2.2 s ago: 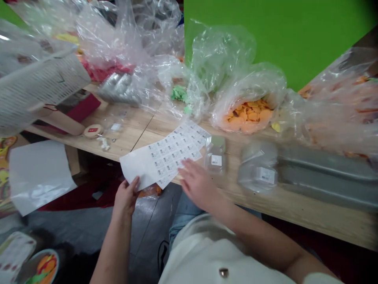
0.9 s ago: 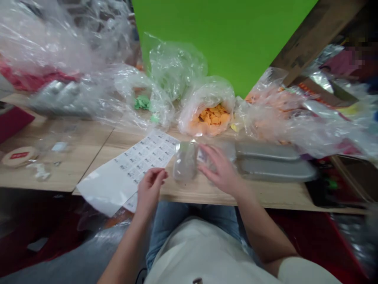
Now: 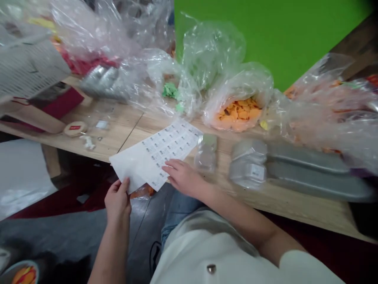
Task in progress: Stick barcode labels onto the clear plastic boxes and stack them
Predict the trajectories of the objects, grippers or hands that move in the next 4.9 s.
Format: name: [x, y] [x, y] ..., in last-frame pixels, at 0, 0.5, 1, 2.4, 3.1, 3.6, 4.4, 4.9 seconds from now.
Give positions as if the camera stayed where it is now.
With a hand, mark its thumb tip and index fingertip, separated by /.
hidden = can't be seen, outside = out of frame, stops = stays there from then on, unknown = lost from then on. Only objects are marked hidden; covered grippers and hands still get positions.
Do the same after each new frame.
barcode label sheet: [154, 156] [144, 160] [154, 162] [158, 155] stops
clear plastic box: [206, 153] [206, 153] [206, 153] [206, 153] [208, 154] [200, 161] stops
white barcode label: hidden hidden hidden [187, 172] [205, 162] [197, 167] [198, 170] [200, 168]
left hand: [130, 179]/[126, 179] [121, 195]/[141, 185] [146, 189]/[144, 186] [188, 175]/[186, 177] [201, 174]/[203, 157] [197, 181]/[195, 161] [198, 171]/[197, 162] [182, 169]/[184, 162]
right hand: [173, 178]/[166, 169] [164, 178]/[159, 172] [183, 166]/[182, 153] [195, 185]/[190, 173] [212, 157]/[216, 146] [203, 162]/[207, 150] [205, 167]/[208, 154] [200, 180]/[205, 156]

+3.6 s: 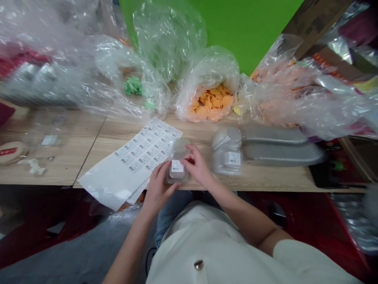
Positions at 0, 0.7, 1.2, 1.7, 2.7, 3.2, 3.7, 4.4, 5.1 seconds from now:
barcode label sheet: [129, 165] [129, 165] [129, 165] [126, 170] [121, 179] [117, 184] [129, 170] [127, 164] [127, 164]
clear plastic box: [179, 160] [180, 159] [177, 160] [229, 151] stops
white barcode label: [177, 166] [178, 169] [177, 168] [235, 158] stops
white barcode label: hidden hidden hidden hidden hidden hidden [159, 158] [182, 163] [178, 166]
left hand: [179, 182]/[172, 161] [177, 172]/[175, 163] [156, 175]/[159, 166] unknown
right hand: [181, 160]/[184, 147] [184, 166]/[185, 151] [177, 183]/[178, 157] [239, 168]/[239, 149] [140, 200]/[136, 194] [123, 199]/[123, 195] [165, 162]/[160, 156] [186, 159]/[188, 148] [185, 163]/[186, 150]

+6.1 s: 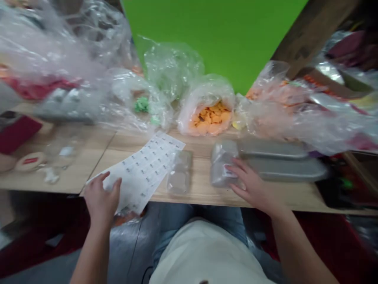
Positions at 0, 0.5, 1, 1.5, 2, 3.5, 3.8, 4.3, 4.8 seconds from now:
barcode label sheet: [130, 178] [130, 181] [141, 180] [138, 178] [140, 181] [132, 178] stops
clear plastic box: [180, 171] [180, 171] [180, 171] [180, 171] [180, 171] [181, 168] [181, 169] [175, 169] [208, 180]
white barcode label: hidden hidden hidden hidden [133, 172] [177, 178] [177, 179] [175, 180] [226, 182]
right hand: [232, 181]/[227, 168] [133, 190]/[128, 185] [121, 186]/[123, 182] [120, 186]/[115, 185] [140, 168]/[135, 169] [180, 174]/[182, 166] [182, 176]/[183, 166] [173, 196]/[173, 173] [255, 183]/[230, 171]

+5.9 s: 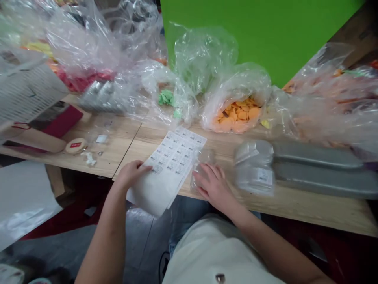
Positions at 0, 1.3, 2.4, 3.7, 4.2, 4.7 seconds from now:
barcode label sheet: [167, 170] [167, 165] [166, 174] [166, 174] [159, 180] [161, 178]
clear plastic box: [204, 170] [204, 176] [207, 171] [204, 169] [255, 166] [255, 166]
white barcode label: hidden [198, 146] [204, 177] [204, 178] [232, 176] [264, 175]
left hand: [150, 166]/[144, 168] [161, 164]/[157, 161] [205, 197]/[194, 169] [191, 179]/[187, 167] [172, 171]/[166, 163] [143, 177]/[137, 176]
right hand: [199, 186]/[194, 174] [202, 152]/[196, 148] [210, 175]/[211, 164] [204, 190]/[204, 172] unknown

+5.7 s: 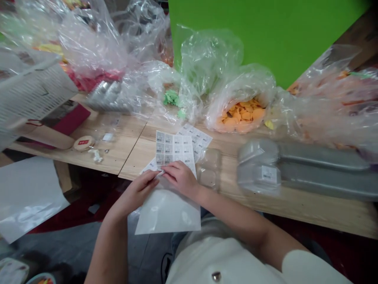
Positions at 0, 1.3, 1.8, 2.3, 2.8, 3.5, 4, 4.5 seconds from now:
barcode label sheet: [172, 181] [168, 159] [161, 164] stops
clear plastic box: [209, 170] [209, 170] [209, 170] [209, 170] [210, 167] [209, 166] [214, 172] [292, 162]
white barcode label: hidden [195, 164] [197, 175] [212, 175] [208, 176] [207, 174] [222, 183] [310, 171]
left hand: [160, 180]/[166, 178] [182, 187]/[184, 175] [173, 179]/[177, 177] [204, 183]/[203, 175] [204, 185]/[205, 168] [200, 175]/[198, 164] [211, 178]/[208, 181] unknown
right hand: [164, 174]/[160, 169] [206, 173]/[202, 168] [207, 187]/[201, 182] [220, 172]/[220, 164] [214, 172]/[216, 161] [208, 184]/[209, 169] [229, 204]/[225, 174] [322, 195]/[326, 163]

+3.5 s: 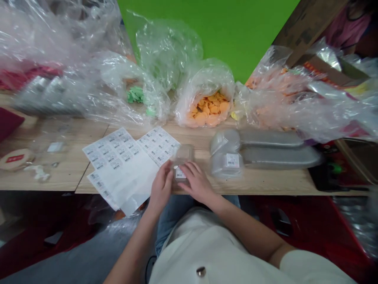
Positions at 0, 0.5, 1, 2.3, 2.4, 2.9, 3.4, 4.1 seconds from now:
barcode label sheet: [123, 170] [123, 170] [123, 170] [126, 195] [123, 187] [134, 183] [119, 172] [124, 173]
clear plastic box: [182, 163] [185, 168] [249, 148] [227, 155] stops
clear plastic box: hidden hidden hidden [174, 165] [174, 165] [174, 165] [174, 165] [185, 165]
white barcode label: [180, 172] [190, 178] [258, 153] [235, 162] stops
white barcode label: hidden hidden hidden hidden hidden [124, 180] [169, 160] [183, 172]
left hand: [171, 174]/[169, 163] [177, 175]/[176, 178] unknown
right hand: [181, 182]/[181, 166] [194, 198]/[189, 168] [265, 173]/[266, 145] [127, 191]/[125, 186] [130, 188]/[129, 187] [132, 182]/[129, 180] [167, 167]/[164, 162] [185, 167]/[187, 156]

